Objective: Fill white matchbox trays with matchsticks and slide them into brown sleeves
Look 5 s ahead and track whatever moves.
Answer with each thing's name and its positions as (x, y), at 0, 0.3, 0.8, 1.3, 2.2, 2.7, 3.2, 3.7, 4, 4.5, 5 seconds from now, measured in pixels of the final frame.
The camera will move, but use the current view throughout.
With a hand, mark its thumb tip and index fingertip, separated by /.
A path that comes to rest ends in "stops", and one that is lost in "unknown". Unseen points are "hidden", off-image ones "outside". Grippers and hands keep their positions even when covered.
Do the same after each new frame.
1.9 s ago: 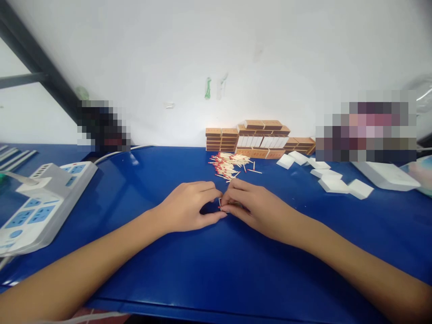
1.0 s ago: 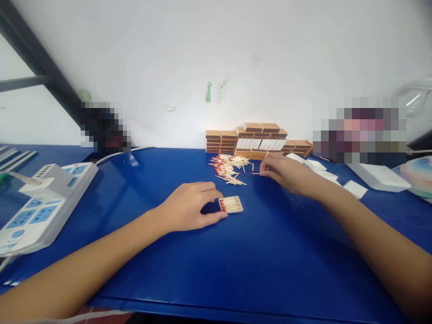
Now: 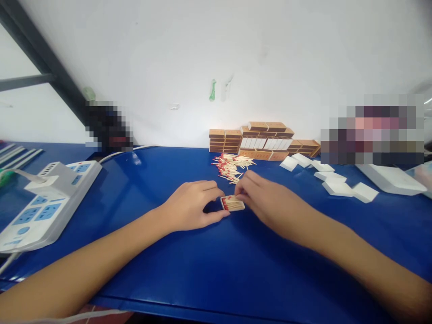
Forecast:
few red-tipped matchsticks: hidden hidden (236, 181) (241, 183) (233, 198) (234, 200) (233, 200) (231, 200) (228, 201) (228, 201) hidden
right hand: (243, 193)/(240, 199) (240, 196)/(237, 200) (239, 184)/(243, 181) (247, 181)/(253, 186) (241, 197)/(242, 200) (243, 197)/(246, 202) (243, 196)/(247, 202) (239, 197)/(238, 203) (235, 201)/(233, 207) (232, 201)/(235, 207) (229, 201)/(232, 206)

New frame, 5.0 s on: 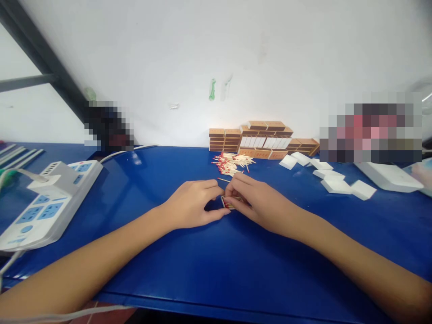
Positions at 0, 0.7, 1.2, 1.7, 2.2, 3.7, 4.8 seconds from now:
white matchbox tray with matches: (228, 202) (230, 192) (232, 194) (231, 198) stops
left hand: (228, 210)/(218, 204) (226, 201)/(224, 190) (226, 203)/(227, 190) (227, 207)/(225, 196) (227, 208)/(225, 197) (226, 202)/(224, 191) (226, 206)/(224, 195)
right hand: (229, 198)/(232, 203) (233, 182)/(234, 184) (237, 186)/(235, 190) (238, 194)/(237, 197) (237, 196)/(235, 199) (234, 180)/(236, 183) (233, 193)/(235, 197)

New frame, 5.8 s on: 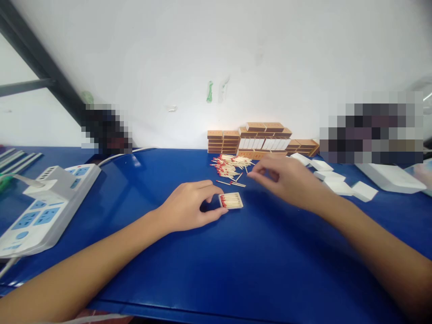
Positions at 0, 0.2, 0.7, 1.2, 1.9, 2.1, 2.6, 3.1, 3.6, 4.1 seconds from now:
white matchbox tray with matches: (231, 202) (231, 200) (230, 190) (229, 192) (227, 195) stops
red-tipped matchstick: (238, 184) (238, 184) (236, 181) (229, 187) hidden hidden hidden hidden hidden hidden
red-tipped matchstick: (223, 183) (223, 183) (223, 183) (223, 183) (221, 182) (222, 181) (226, 196) hidden hidden hidden
left hand: (225, 209)/(225, 197) (225, 208)/(225, 197) (222, 199)/(223, 187) (222, 200)/(223, 189) (220, 203)/(220, 193) (218, 203)/(219, 193) (221, 208)/(220, 198) (222, 206)/(222, 195) stops
right hand: (252, 174)/(256, 179) (270, 160)/(273, 164) (242, 180)/(244, 183) (235, 185)/(237, 188) (225, 181)/(228, 181) (226, 178)/(230, 182) (231, 191)/(232, 196) (236, 175)/(238, 178) (237, 180)/(238, 184) (291, 143)/(293, 147)

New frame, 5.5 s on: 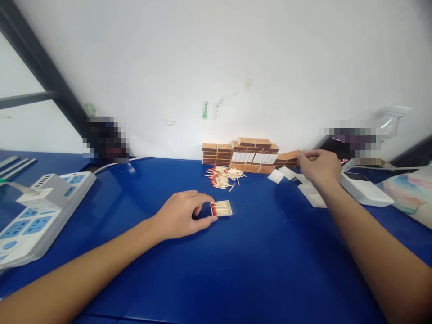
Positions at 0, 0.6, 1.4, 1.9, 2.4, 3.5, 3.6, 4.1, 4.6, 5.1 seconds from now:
white matchbox tray with matches: (221, 209) (220, 203) (213, 185) (213, 188) (214, 188) (213, 212) (213, 216) (213, 186) (211, 144) hidden
brown matchbox sleeve: hidden (306, 148) (229, 177) (238, 178) (236, 189) (215, 209) (214, 213) (212, 185) (213, 142) (221, 142)
left hand: (214, 218)/(215, 205) (214, 215)/(214, 202) (209, 197)/(206, 182) (207, 198)/(207, 184) (208, 198)/(208, 185) (218, 221)/(218, 198) (221, 227)/(219, 207) (208, 197)/(206, 182) (210, 149)/(206, 142) (222, 148)/(216, 144)

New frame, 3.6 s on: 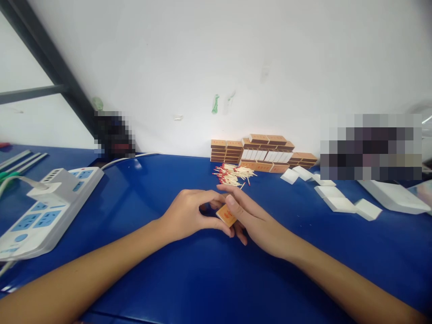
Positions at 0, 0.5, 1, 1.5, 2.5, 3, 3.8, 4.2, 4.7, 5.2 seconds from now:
white matchbox tray with matches: (225, 217) (224, 185) (222, 140) hidden hidden hidden hidden hidden hidden hidden
brown matchbox sleeve: (227, 215) (225, 184) (224, 139) (232, 139) stops
white matchbox tray: (290, 176) (290, 176) (290, 176) (290, 176) (288, 182) (285, 192) (242, 203) (230, 211) (229, 206) (225, 213)
left hand: (233, 229)/(231, 207) (219, 197)/(217, 180) (221, 145)/(217, 138) (234, 145)/(227, 140) (223, 213)/(223, 209) (223, 211)/(223, 206) (224, 211)/(224, 197) (232, 230)/(226, 208) (228, 218)/(224, 203) (230, 229)/(225, 214)
right hand: (228, 195)/(218, 189) (236, 190)/(233, 178) (234, 202)/(237, 206) (233, 205)/(236, 208) (279, 178)/(291, 184) (267, 190)/(282, 179) (252, 193)/(253, 191) (235, 208)/(249, 217) (247, 191)/(244, 190) (253, 193)/(258, 197)

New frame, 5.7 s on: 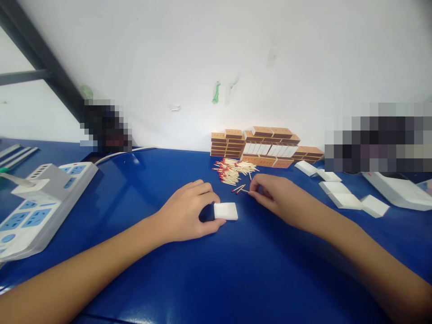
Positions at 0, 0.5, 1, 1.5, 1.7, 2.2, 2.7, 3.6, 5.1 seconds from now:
white matchbox tray: (225, 212) (227, 210) (227, 208) (227, 207) (228, 208) (227, 201) stops
few red-tipped matchsticks: (238, 189) (238, 188) (240, 190) (227, 204) (227, 207) (225, 201) stops
small bunch of matchsticks: hidden hidden hidden hidden hidden (231, 178) (230, 180) (239, 190) (247, 197)
left hand: (223, 220)/(220, 208) (224, 219)/(222, 208) (224, 218)/(221, 204) (220, 217)/(219, 204) (221, 216)/(221, 204) (220, 211)/(219, 200) stops
right hand: (253, 191)/(255, 195) (250, 186)/(241, 185) (247, 188)/(249, 192) (236, 204)/(238, 207) (235, 206)/(235, 208) (235, 187)/(237, 185) (233, 183)/(239, 186) (241, 191)/(246, 193) (247, 196)/(254, 200)

